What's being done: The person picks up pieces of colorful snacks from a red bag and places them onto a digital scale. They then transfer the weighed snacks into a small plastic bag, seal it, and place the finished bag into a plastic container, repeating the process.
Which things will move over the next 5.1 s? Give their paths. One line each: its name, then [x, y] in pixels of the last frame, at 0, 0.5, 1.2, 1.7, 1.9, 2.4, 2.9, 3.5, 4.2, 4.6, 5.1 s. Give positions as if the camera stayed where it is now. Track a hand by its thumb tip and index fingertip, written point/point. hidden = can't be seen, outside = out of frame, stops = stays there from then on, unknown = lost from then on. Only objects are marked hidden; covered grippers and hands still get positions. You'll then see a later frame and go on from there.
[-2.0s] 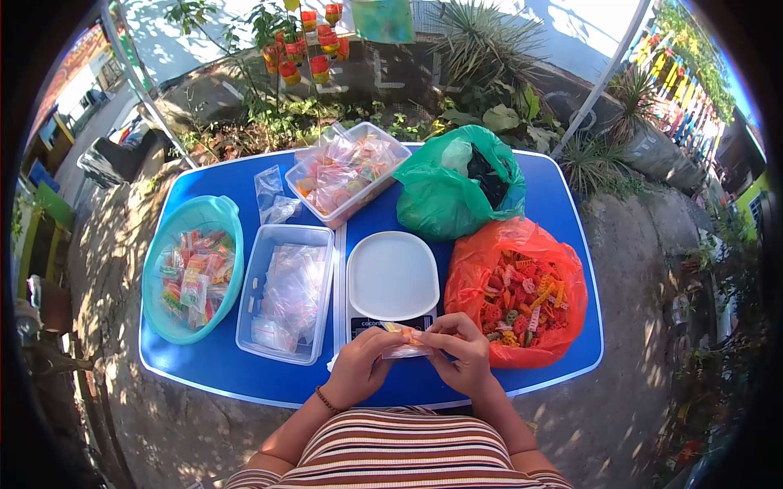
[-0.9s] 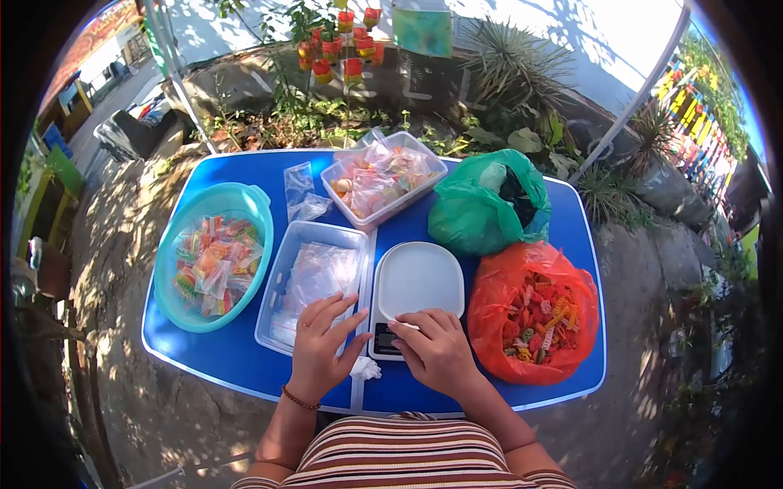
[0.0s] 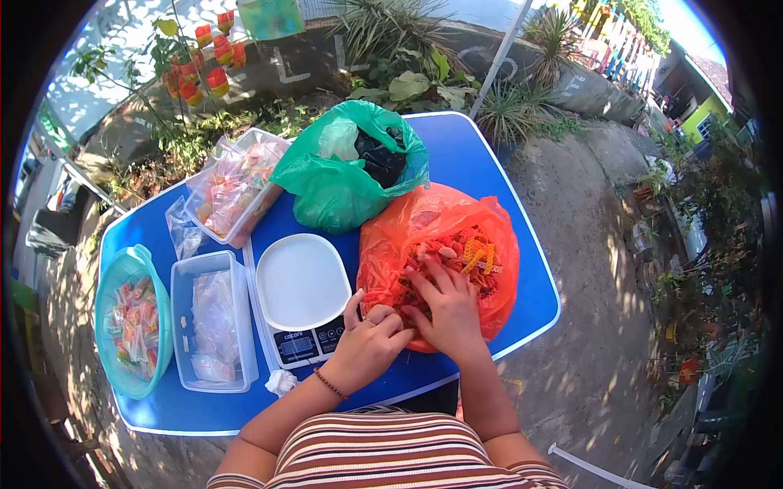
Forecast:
yellow lattice snack piece: hidden hidden hidden hidden hidden hidden [336, 291] [277, 299] stops
left hand: [398, 339]/[406, 337] [391, 336]/[401, 333] [387, 338]/[400, 334] [388, 334]/[402, 333] [387, 336]/[400, 333] [388, 340]/[401, 334] [314, 350]/[314, 340] [334, 356]/[335, 341] [385, 358]/[392, 341] [375, 356]/[379, 340] [357, 356]/[359, 343]
right hand: [412, 305]/[413, 277] [453, 287]/[451, 273] [454, 256]/[452, 232] [436, 300]/[425, 287] [450, 288]/[448, 280] [416, 316]/[427, 295] [337, 303]/[338, 285] [369, 281]/[366, 273] [436, 284]/[444, 275] [429, 271]/[434, 264] [405, 294]/[405, 284]

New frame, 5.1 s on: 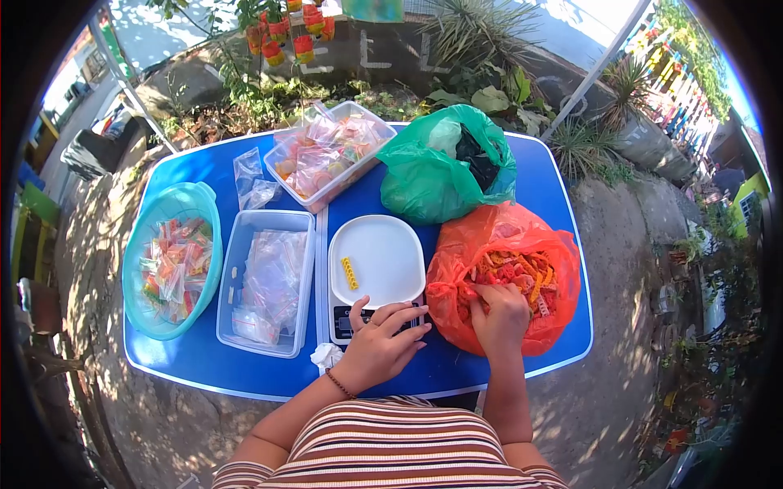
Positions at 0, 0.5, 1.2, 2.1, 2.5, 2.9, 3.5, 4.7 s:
white lattice snack piece: hidden hidden hidden hidden [510, 281] [378, 263] stops
left hand: [419, 346]/[426, 333] [363, 318]/[357, 304] [374, 320]/[370, 307] [458, 367]/[487, 343] [426, 351]/[441, 330] [355, 341]/[358, 327] [286, 305]/[283, 295] [355, 329]/[354, 324]
right hand: [477, 296]/[479, 287] [372, 273]/[376, 268] [434, 302]/[434, 289] [539, 308]/[545, 301] [509, 297]/[516, 291] [387, 291]/[385, 278] [380, 298]/[378, 292] [373, 287]/[375, 277]

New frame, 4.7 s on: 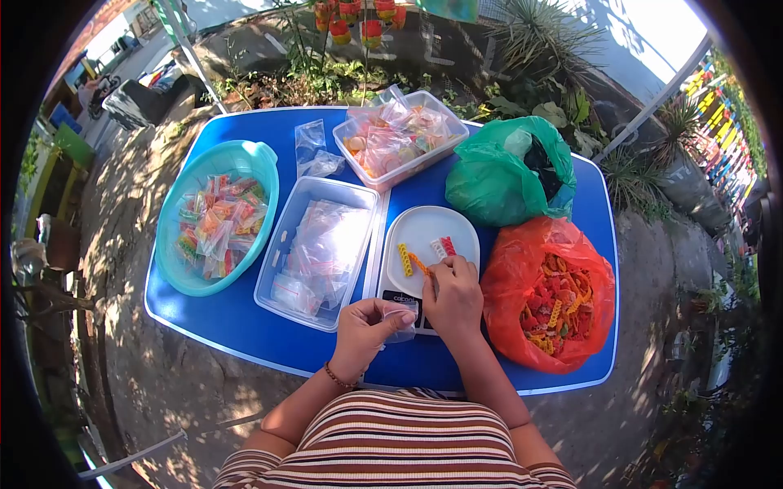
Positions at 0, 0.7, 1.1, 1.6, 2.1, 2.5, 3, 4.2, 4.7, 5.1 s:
small clear zip bag: [398, 320] [407, 324] [411, 340] [406, 319] [404, 314] [411, 309] [412, 312] [407, 313] [395, 316] [388, 325]
orange lattice snack piece: [421, 265] [437, 306] [412, 341] [400, 329] [398, 326] hidden hidden hidden hidden [395, 334]
red lattice snack piece: [449, 248] [449, 248] [449, 248] [449, 248] [446, 261] [438, 301] [441, 304] hidden hidden [384, 330]
white lattice snack piece: [438, 251] [438, 251] [438, 251] [433, 261] [438, 259] [431, 300] [437, 299] hidden hidden [378, 337]
left hand: [408, 316]/[406, 310] [420, 333]/[412, 319] [418, 320]/[422, 317] [411, 304]/[413, 302] [411, 303]/[411, 298] [417, 313]/[418, 300] [417, 317]/[415, 300] [401, 311]/[412, 292] [381, 309]/[393, 293] [378, 298]/[389, 291]
right hand: [429, 277]/[433, 268] [458, 310]/[466, 298] [438, 321]/[434, 313] [441, 275]/[448, 267] [445, 270]/[449, 256] [452, 305]/[448, 293] [454, 298]/[449, 287] [425, 318]/[424, 306] [417, 320]/[420, 309] [413, 278]/[419, 268]

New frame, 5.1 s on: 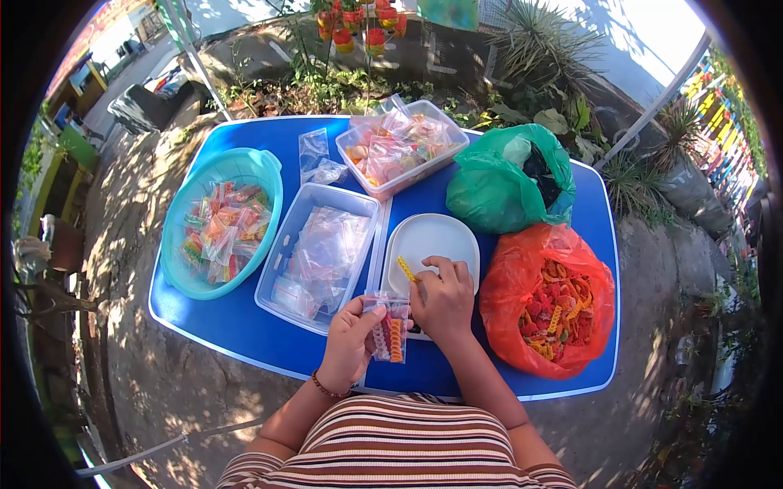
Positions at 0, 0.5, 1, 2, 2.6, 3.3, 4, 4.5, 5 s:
small clear zip bag: [388, 330] [409, 341] [424, 349] [425, 345] [432, 337] [444, 341] [388, 303] [237, 234] [237, 234]
yellow lattice snack piece: [406, 270] [435, 330] [435, 329] [428, 345] hidden hidden hidden hidden hidden
left hand: [378, 303]/[390, 297] [420, 347]/[421, 323] [423, 333]/[437, 332] [429, 334]/[438, 319] [422, 333]/[420, 329] [443, 348]/[441, 342] [368, 333]/[370, 321] [239, 284]/[225, 262] [410, 334]/[420, 310]
right hand: [413, 284]/[419, 274] [458, 327]/[453, 313] [444, 329]/[447, 321] [439, 340]/[444, 330] [449, 341]/[458, 337] [455, 340]/[458, 333] [396, 334]/[386, 311] [255, 282]/[235, 245] [443, 323]/[445, 299]

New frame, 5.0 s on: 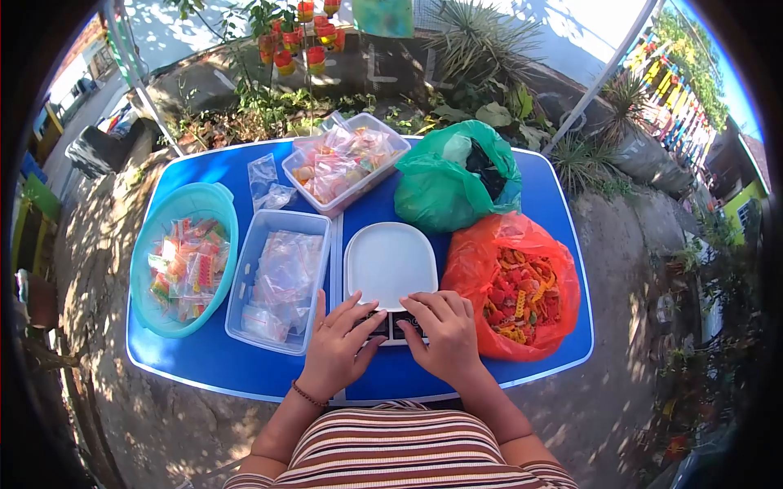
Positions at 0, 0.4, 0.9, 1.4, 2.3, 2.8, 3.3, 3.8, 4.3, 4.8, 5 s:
red lattice snack piece: hidden hidden hidden hidden hidden [416, 277] [400, 267] stops
orange lattice snack piece: hidden hidden hidden hidden hidden hidden hidden hidden [542, 267] [390, 264] [379, 271]
left hand: [378, 341]/[383, 316] [476, 353]/[500, 323] [470, 349]/[484, 320] [465, 350]/[483, 321] [460, 351]/[480, 324] [446, 356]/[454, 342] [452, 358]/[462, 345] [456, 359]/[463, 348] [452, 361]/[458, 349] [448, 361]/[452, 350] [441, 360]/[444, 347]
right hand: [407, 325]/[405, 302] [520, 319]/[527, 305] [500, 315]/[502, 300] [514, 286]/[512, 277] [519, 283]/[521, 275] [426, 286]/[428, 271] [538, 284]/[535, 272] [532, 288]/[531, 276] [540, 277]/[539, 271] [415, 274]/[412, 260] [423, 272]/[420, 257]

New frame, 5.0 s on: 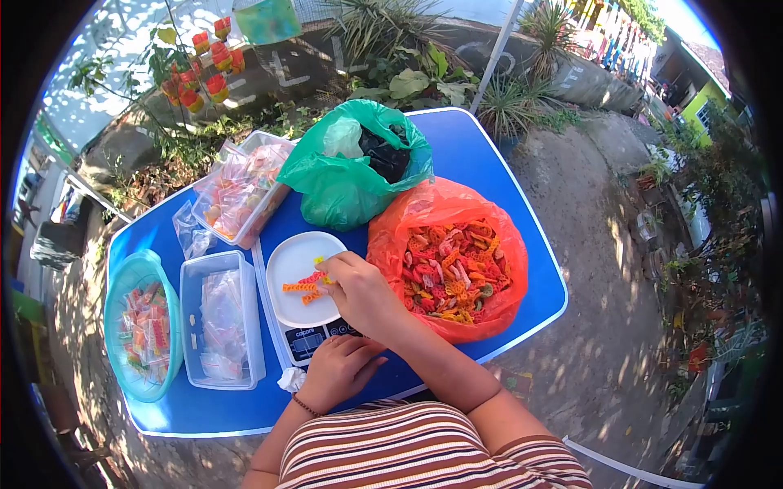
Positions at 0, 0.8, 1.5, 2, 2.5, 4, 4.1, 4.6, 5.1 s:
orange lattice snack piece: [298, 287] [298, 287] [298, 287] [298, 287] [298, 287] [329, 290] [344, 297] [456, 281] hidden
left hand: [382, 362]/[381, 349] [381, 361]/[384, 347] [322, 363]/[318, 350] [291, 349]/[287, 338] [281, 345]/[281, 333] [289, 350]/[287, 338] stops
right hand: [329, 281]/[321, 267] [464, 255]/[462, 245] [349, 295]/[343, 283] [344, 323]/[341, 316] [367, 314]/[363, 308] [320, 294]/[318, 289] [336, 301]/[337, 297] [431, 269]/[433, 259] [392, 288]/[391, 280]

